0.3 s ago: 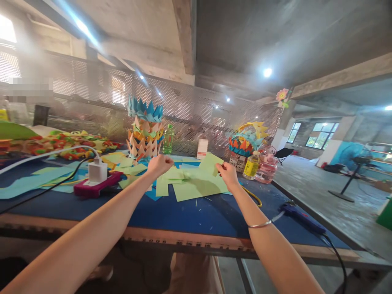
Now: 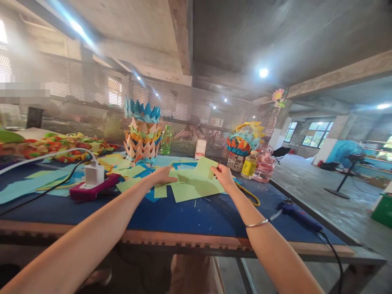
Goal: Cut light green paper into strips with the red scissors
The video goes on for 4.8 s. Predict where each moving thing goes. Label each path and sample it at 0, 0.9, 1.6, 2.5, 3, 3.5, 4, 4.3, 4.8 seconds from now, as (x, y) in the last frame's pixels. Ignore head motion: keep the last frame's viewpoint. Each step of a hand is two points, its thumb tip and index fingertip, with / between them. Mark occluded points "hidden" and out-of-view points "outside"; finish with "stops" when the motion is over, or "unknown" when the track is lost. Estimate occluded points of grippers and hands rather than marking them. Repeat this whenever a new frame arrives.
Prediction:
light green paper squares bunch: (205, 169) (192, 176) (194, 176) (196, 176) (194, 177) (189, 170) (185, 171) (185, 171) (188, 180)
left hand: (177, 180)/(175, 171) (191, 170)/(191, 165) (191, 179)/(190, 172) (194, 176)/(193, 175) (190, 178)/(191, 174) (184, 155)/(193, 163) (178, 151)/(192, 158) (178, 152)/(194, 164) (190, 159)/(200, 177)
right hand: (211, 167)/(214, 173) (197, 177)/(201, 172) (199, 177)/(201, 170) (199, 181)/(202, 170) (198, 183)/(196, 176) (198, 176)/(190, 171) (190, 182)/(191, 170) (193, 178)/(189, 174) (195, 174)/(198, 167)

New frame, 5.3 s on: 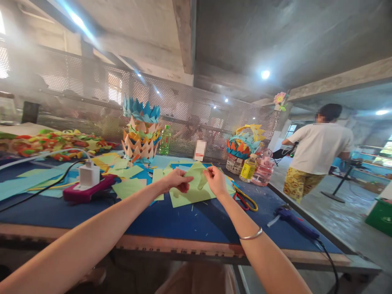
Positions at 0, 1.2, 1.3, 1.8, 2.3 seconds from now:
left hand: (196, 179)/(190, 183) (177, 189)/(173, 188) (174, 186)/(167, 188) (171, 183)/(166, 185) (172, 183)/(167, 186)
right hand: (206, 170)/(206, 173) (198, 155)/(193, 149) (193, 164)/(185, 159) (213, 164)/(204, 163) (213, 173)/(200, 175)

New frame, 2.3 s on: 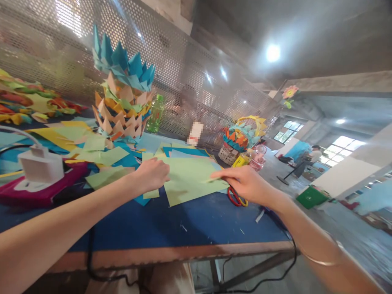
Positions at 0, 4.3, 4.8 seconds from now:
light green paper square: (107, 177) (116, 183) (145, 147)
left hand: (168, 177)/(161, 178) (112, 189)/(119, 175) (150, 150)/(146, 147)
right hand: (226, 180)/(210, 180) (197, 177)/(182, 171) (186, 176)/(173, 168)

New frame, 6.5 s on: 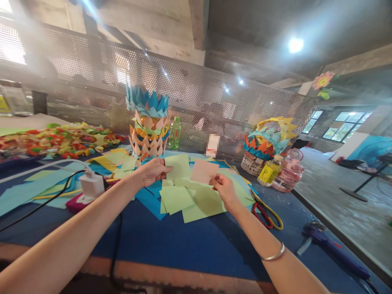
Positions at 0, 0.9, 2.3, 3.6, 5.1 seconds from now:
light green paper squares bunch: (176, 198) (176, 198) (180, 193) (188, 173) (194, 177)
light green paper square: (178, 171) (178, 168) (138, 195) (144, 201) (144, 201)
pink paper square: (204, 171) hidden (204, 186) (208, 181) (208, 176)
right hand: (210, 180)/(210, 179) (193, 191)/(200, 188) (195, 197)/(196, 201) (207, 186)/(213, 185) (205, 179)/(198, 181)

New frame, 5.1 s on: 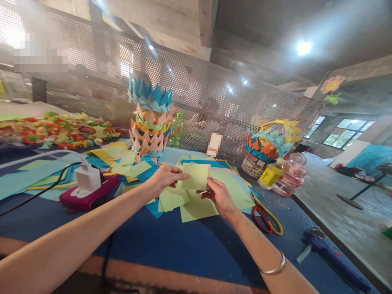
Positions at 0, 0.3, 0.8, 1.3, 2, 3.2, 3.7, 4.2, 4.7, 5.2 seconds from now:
light green paper squares bunch: (195, 176) (195, 176) (195, 174) (194, 173) (176, 190) (171, 151) (174, 163) (174, 166) (143, 195) (153, 183)
pink paper square: (209, 176) (209, 176) (208, 173) (207, 172) (207, 172) (209, 178) (209, 189) (209, 186) (228, 197) (227, 197)
left hand: (192, 176)/(183, 180) (191, 176)/(183, 180) (190, 174)/(184, 178) (190, 174)/(183, 178) (173, 190)/(167, 186) (173, 155)/(168, 154) (173, 165)/(173, 160) (173, 165)/(174, 162) (137, 194)/(150, 182) (151, 180)/(151, 178)
right hand: (206, 178)/(198, 180) (206, 179)/(198, 179) (206, 179)/(199, 183) (204, 180)/(198, 184) (213, 181)/(212, 183) (218, 180)/(215, 177) (219, 183)/(215, 179) (220, 184)/(215, 178) (227, 183)/(226, 185) (226, 183)/(225, 183)

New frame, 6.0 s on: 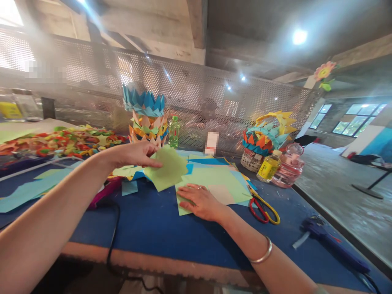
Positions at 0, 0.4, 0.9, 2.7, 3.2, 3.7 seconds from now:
light green paper squares bunch: (165, 168) (167, 164) (177, 154) (215, 174) stops
long blue paper strip: hidden hidden (158, 204) hidden (156, 152) (142, 168)
left hand: (163, 167)/(163, 163) (165, 162)/(151, 163) (174, 154)/(165, 156) unknown
right hand: (182, 203)/(176, 192) (197, 187)/(193, 183) (193, 192)/(190, 184) (218, 172)/(217, 170) stops

